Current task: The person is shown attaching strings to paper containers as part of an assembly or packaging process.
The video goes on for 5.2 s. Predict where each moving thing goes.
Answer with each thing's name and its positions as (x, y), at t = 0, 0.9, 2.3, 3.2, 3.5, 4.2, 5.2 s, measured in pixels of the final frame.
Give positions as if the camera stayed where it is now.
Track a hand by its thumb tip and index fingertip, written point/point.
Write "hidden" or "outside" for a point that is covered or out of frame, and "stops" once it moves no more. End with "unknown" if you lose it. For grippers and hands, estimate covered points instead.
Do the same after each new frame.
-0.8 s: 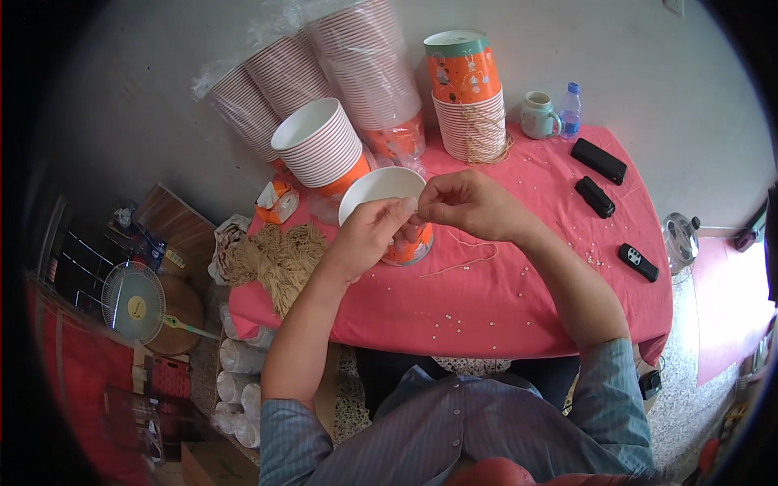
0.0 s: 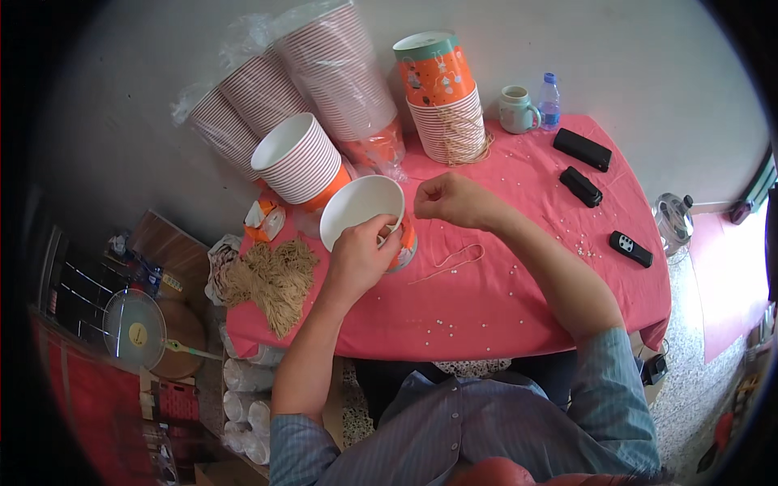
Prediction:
single tan twine string: (464, 249) (463, 248) (459, 250) (446, 250) (444, 251) (451, 254) (459, 254)
left hand: (401, 232)/(396, 220) (392, 229)/(386, 210) (397, 218)/(401, 216) (398, 248)/(395, 240) (401, 250)/(396, 242) (296, 330)/(292, 325) (304, 382)/(302, 382)
right hand: (423, 214)/(425, 215) (410, 210)/(411, 213) (410, 216)/(414, 216) (406, 226)/(405, 229) (408, 215)/(409, 220) (435, 228)/(437, 223) (442, 228)/(442, 227)

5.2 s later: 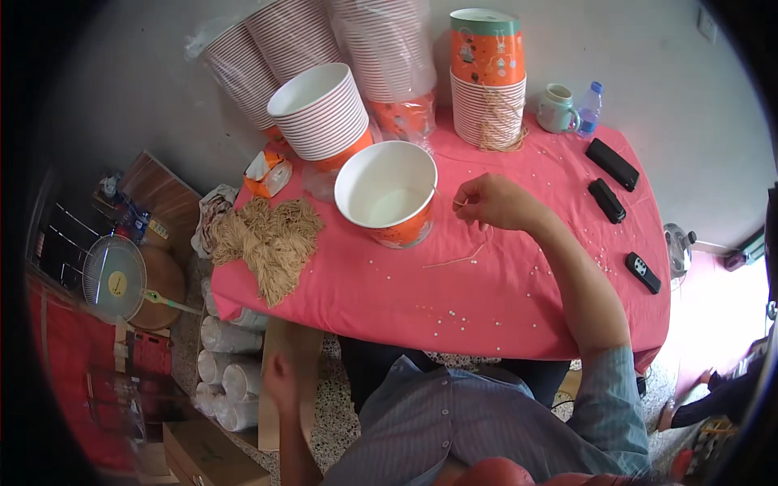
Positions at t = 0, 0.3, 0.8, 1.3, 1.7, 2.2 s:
orange paper bucket with white interior: (388, 194) (388, 194) (375, 183) (381, 187) stops
single tan twine string: (477, 243) (478, 238) (441, 236) (453, 236) (454, 230) (459, 255)
left hand: (283, 356)/(281, 355) (438, 254)/(424, 232) (432, 206)/(437, 203) (444, 196)/(449, 191) (436, 203)/(448, 198) (436, 203)/(455, 198)
right hand: (465, 212)/(463, 212) (464, 215)/(468, 214) (451, 250)/(452, 254) (464, 245)/(476, 251) (469, 246)/(482, 251) (471, 224)/(474, 224)

